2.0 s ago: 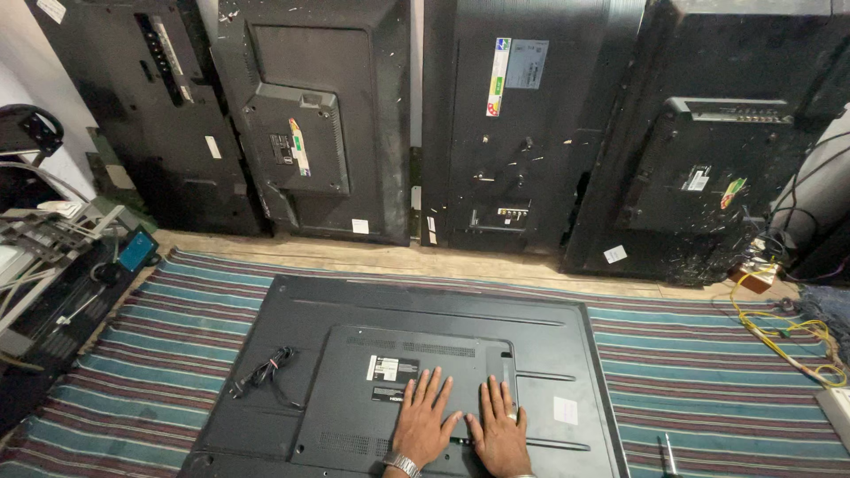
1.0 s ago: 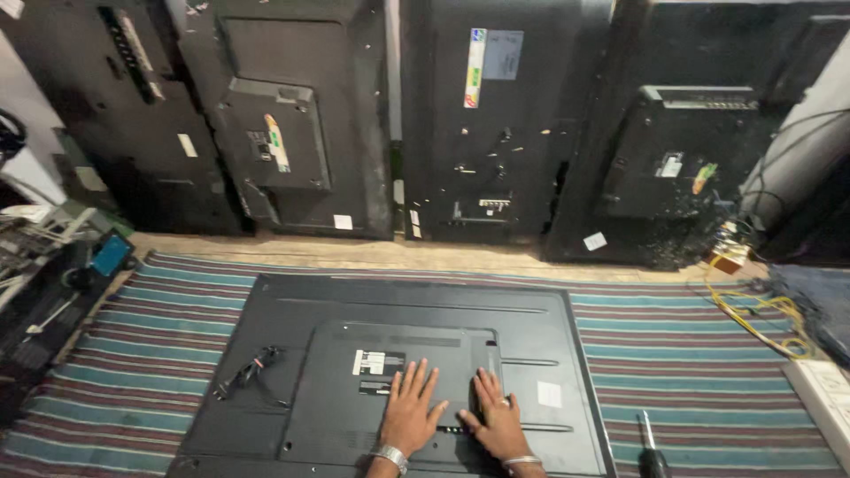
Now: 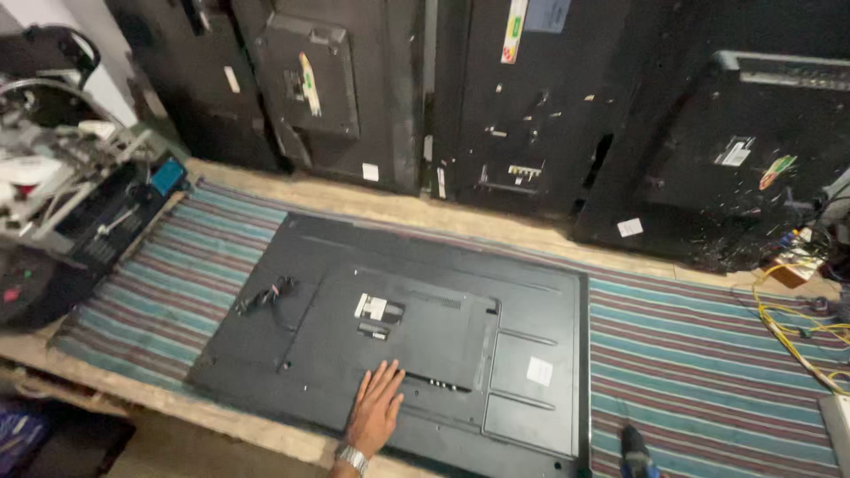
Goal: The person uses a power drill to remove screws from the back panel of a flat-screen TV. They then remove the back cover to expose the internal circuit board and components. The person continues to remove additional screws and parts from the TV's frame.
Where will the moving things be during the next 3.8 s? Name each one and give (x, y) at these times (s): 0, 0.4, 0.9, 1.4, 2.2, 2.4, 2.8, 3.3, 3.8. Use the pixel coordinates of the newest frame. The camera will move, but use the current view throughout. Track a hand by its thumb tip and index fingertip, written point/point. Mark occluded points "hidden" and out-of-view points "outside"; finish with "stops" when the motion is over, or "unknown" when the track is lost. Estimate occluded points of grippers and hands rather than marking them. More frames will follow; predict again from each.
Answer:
blue and black cordless drill: (637, 457) (477, 397) (401, 378) (380, 355) (375, 344) (377, 344) (380, 347) (380, 353) (387, 359)
left hand: (400, 397)/(401, 372) (410, 386)/(421, 362) (413, 394)/(418, 387) (406, 389)/(414, 386) (403, 385)/(416, 379) (405, 384)/(416, 379) (405, 385)/(412, 379) (407, 400)/(407, 390) (411, 392)/(412, 387)
right hand: (620, 452)/(641, 447) (482, 422)/(489, 417) (427, 401)/(442, 384) (426, 387)/(448, 377) (421, 384)/(439, 371) (422, 385)/(437, 366) (417, 386)/(435, 353) (420, 391)/(438, 357) (431, 399)/(454, 374)

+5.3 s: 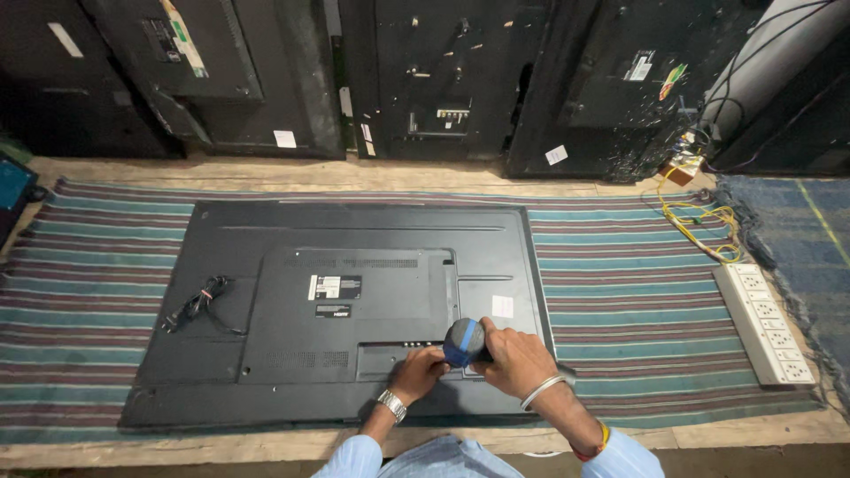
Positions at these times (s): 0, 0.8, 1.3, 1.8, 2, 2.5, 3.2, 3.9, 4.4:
blue and black cordless drill: (465, 343) (507, 344) (579, 370) (593, 373) (587, 374) (567, 376) (568, 369) (567, 368) (583, 365)
left hand: (447, 366)/(443, 360) (448, 365)/(446, 366) (427, 342)/(432, 353) (476, 348)/(473, 342) (474, 345)/(468, 345) (483, 358)/(488, 367) (527, 381)/(538, 374) (530, 380)/(538, 373) (529, 383)/(530, 379)
right hand: (474, 367)/(484, 322) (511, 375)/(528, 334) (582, 395)/(599, 350) (594, 399)/(608, 357) (591, 398)/(605, 357) (574, 400)/(591, 351) (573, 394)/(590, 349) (573, 394)/(592, 348) (591, 395)/(608, 346)

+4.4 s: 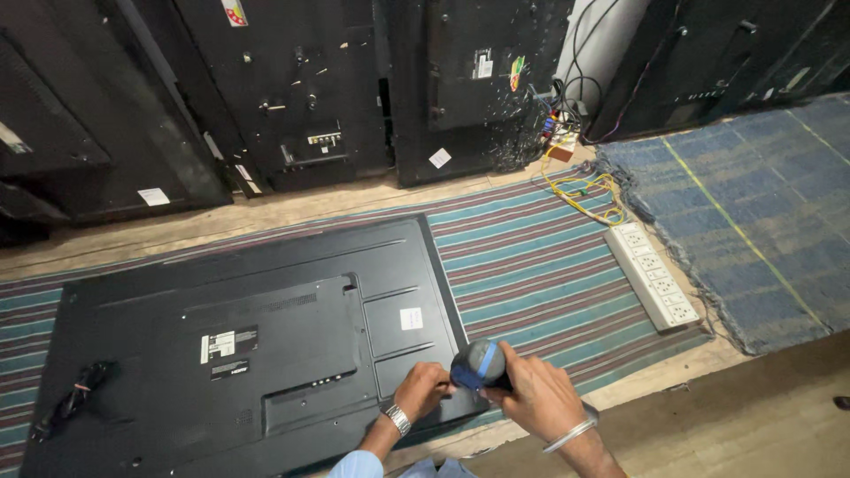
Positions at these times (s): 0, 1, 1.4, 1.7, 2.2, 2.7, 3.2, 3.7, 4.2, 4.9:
blue and black cordless drill: (479, 366) (499, 365) (500, 360) (498, 363) (503, 359) (423, 311) (343, 300) (345, 297) (342, 302) (359, 263)
left hand: (451, 391)/(451, 386) (456, 386)/(474, 381) (459, 386)/(473, 380) (471, 379)/(471, 374) (474, 385)/(465, 383) (363, 349)/(360, 346) (344, 340)/(349, 333) (342, 338)/(349, 332) (346, 337)/(347, 329) (345, 323)/(346, 324)
right hand: (489, 395)/(500, 342) (506, 392)/(518, 341) (504, 387)/(521, 341) (505, 389)/(519, 339) (513, 386)/(522, 330) (427, 332)/(440, 298) (355, 318)/(353, 274) (355, 315)/(359, 275) (355, 314)/(351, 272) (363, 282)/(375, 244)

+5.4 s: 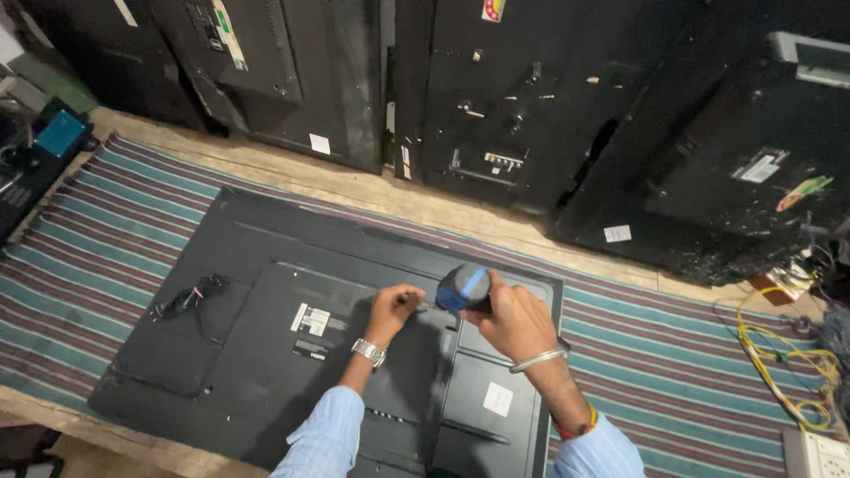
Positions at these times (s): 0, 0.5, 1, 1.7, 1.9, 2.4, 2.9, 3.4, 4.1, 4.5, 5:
blue and black cordless drill: (465, 289) (464, 294) (449, 443) (270, 446) (206, 411) (187, 395) (170, 393) (152, 403) (224, 307) (185, 320) (205, 318)
left hand: (422, 296)/(422, 296) (363, 298)/(364, 295) (279, 448)/(282, 444) (206, 454)/(210, 451) (182, 412)/(184, 407) (175, 385)/(178, 381) (204, 395)/(212, 388) (196, 401)/(206, 388) (213, 324)/(219, 333) (227, 326)/(230, 325) (224, 331)/(229, 328)
right hand: (463, 314)/(489, 276) (464, 320)/(484, 270) outside/(472, 416) (254, 476)/(293, 423) (187, 438)/(234, 382) (175, 420)/(218, 370) (158, 419)/(202, 366) (141, 429)/(180, 376) (201, 329)/(252, 302) (176, 341)/(213, 299) (192, 341)/(239, 294)

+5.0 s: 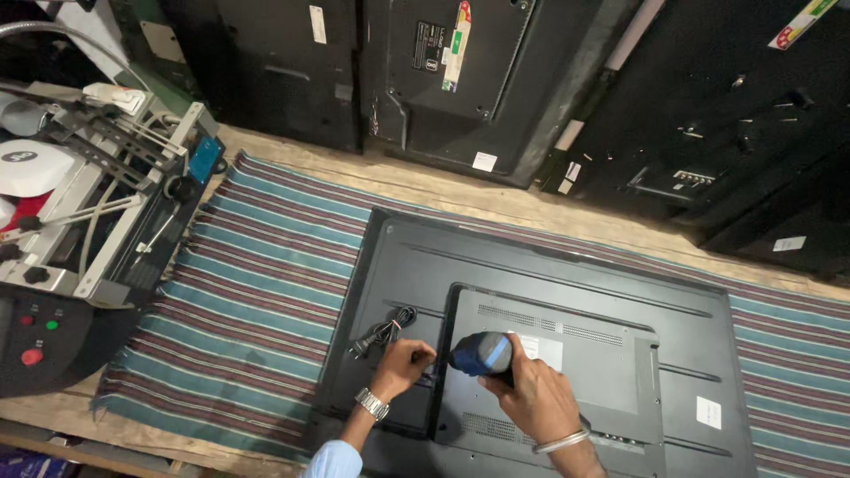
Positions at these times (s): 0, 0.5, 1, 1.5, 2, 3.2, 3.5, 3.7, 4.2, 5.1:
blue and black cordless drill: (482, 355) (471, 354) (470, 351) (490, 380) (494, 376) (352, 432) (344, 428) (340, 428) stops
left hand: (431, 358)/(433, 354) (431, 360)/(432, 355) (436, 364)/(438, 355) (446, 360)/(443, 362) (446, 354)/(442, 349) (314, 437)/(317, 431) (334, 434)/(334, 423) (342, 430)/(338, 423) stops
right hand: (480, 381)/(512, 328) (470, 378)/(493, 334) (471, 378)/(492, 326) (488, 407)/(508, 358) (497, 401)/(518, 352) (359, 462)/(370, 390) (354, 459)/(358, 386) (353, 458)/(351, 385) (350, 459)/(352, 382) (346, 458)/(349, 385)

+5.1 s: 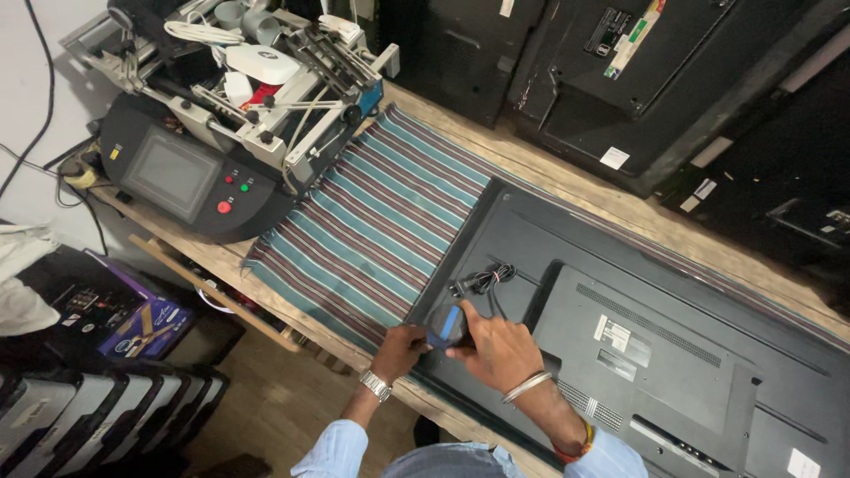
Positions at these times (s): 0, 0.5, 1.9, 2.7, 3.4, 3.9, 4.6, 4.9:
blue and black cordless drill: (448, 324) (446, 324) (418, 314) (414, 312) (413, 314) (414, 312) (417, 305) (424, 301)
left hand: (427, 345)/(425, 340) (425, 346)/(417, 343) (395, 336)/(396, 331) (401, 339)/(401, 331) (400, 342)/(402, 334) (401, 339)/(402, 332) (401, 331)/(400, 320) (402, 336)/(400, 321)
right hand: (450, 354)/(466, 297) (448, 355)/(463, 298) (424, 341)/(435, 289) (418, 337)/(429, 285) (418, 340)/(427, 286) (419, 337)/(429, 286) (423, 332)/(434, 279) (426, 329)/(441, 275)

